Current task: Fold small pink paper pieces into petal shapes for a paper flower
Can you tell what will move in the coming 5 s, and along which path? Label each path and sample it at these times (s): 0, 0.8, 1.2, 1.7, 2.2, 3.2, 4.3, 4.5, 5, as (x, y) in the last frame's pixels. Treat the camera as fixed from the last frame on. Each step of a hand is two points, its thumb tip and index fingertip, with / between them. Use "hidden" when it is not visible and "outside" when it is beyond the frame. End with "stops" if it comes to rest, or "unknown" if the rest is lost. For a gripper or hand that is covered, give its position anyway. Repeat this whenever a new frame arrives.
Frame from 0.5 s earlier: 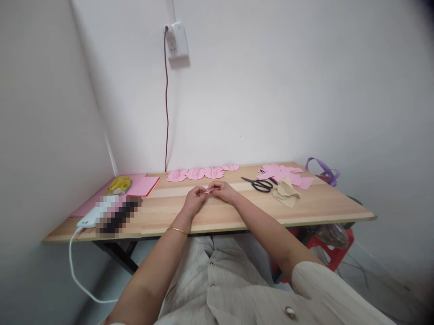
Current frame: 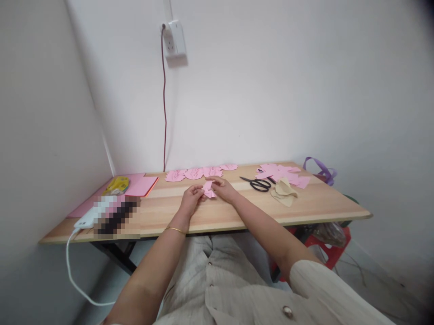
right hand: (212, 186)/(206, 181) (207, 189)/(207, 188) (207, 188)/(207, 189) (207, 190)/(207, 189) (208, 194)/(206, 190) (208, 188)/(210, 188) (207, 195)/(208, 192) stops

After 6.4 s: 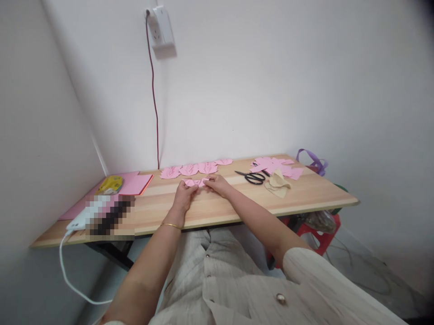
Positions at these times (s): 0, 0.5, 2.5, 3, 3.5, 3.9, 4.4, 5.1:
black pen: (266, 172) hidden hidden hidden (251, 167) (231, 156) (205, 181) (211, 183)
right hand: (202, 182)/(204, 183) (201, 186)/(202, 186) (260, 164)/(260, 166) (262, 165)/(260, 163) (257, 171)/(259, 170) (224, 158)/(222, 157) (200, 184)/(199, 174) (206, 178)/(204, 177)

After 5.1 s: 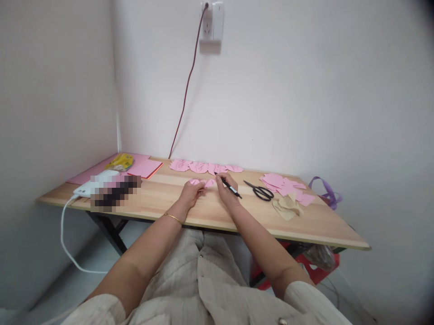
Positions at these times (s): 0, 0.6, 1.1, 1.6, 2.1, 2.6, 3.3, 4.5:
black pen: (229, 186) (219, 194) (222, 192) stops
right hand: (218, 178)/(215, 177) (209, 186)/(206, 182) (210, 186)/(208, 186) stops

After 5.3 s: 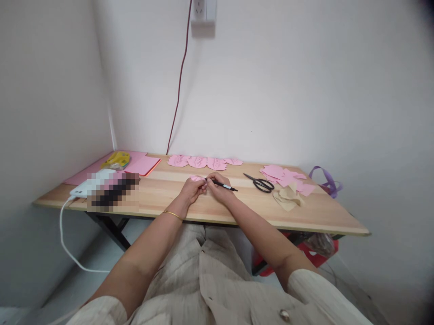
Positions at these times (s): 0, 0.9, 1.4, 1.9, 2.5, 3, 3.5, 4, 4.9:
small folded pink paper petal: (199, 179) (199, 178) (198, 178) (199, 178) (201, 176) (202, 177) (207, 176) (209, 174) (207, 178)
left hand: (208, 182)/(204, 184) (208, 182)/(204, 183) (208, 182)/(204, 183) (208, 182)/(204, 183) (204, 178)/(198, 179) (205, 179)/(201, 180) (200, 173)/(198, 174) (189, 168)/(189, 173) (204, 175)/(202, 176)

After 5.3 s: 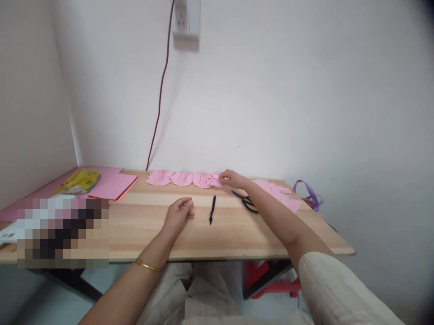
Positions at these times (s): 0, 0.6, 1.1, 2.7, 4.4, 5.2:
small folded pink paper petal: (216, 181) (221, 182) (225, 182) stops
black pen: (212, 209) (212, 209) (213, 212) (259, 199) (252, 198) (252, 198)
square pink paper sheet: (113, 186) (113, 186) (113, 186) (109, 178) (188, 211) (191, 204)
left hand: (194, 203)/(192, 200) (198, 209)/(196, 206) (201, 225)/(196, 234) (109, 182)/(113, 185) unknown

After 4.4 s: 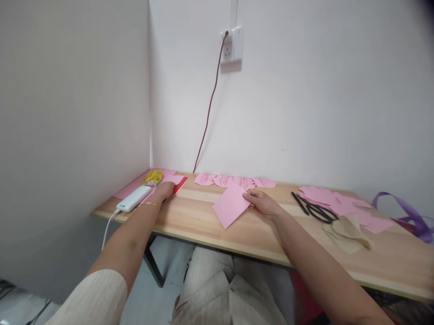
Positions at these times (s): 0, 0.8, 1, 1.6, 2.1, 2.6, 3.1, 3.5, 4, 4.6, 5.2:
square pink paper sheet: (231, 205) (234, 199) (232, 202) (227, 189) (220, 191) stops
right hand: (244, 195)/(251, 200) (250, 198)/(250, 199) (248, 200)/(252, 203) (240, 202)/(242, 202) (245, 204)/(245, 189) (242, 202)/(241, 203) (241, 198)/(244, 197) (241, 198)/(241, 200) (241, 199)/(243, 203) stops

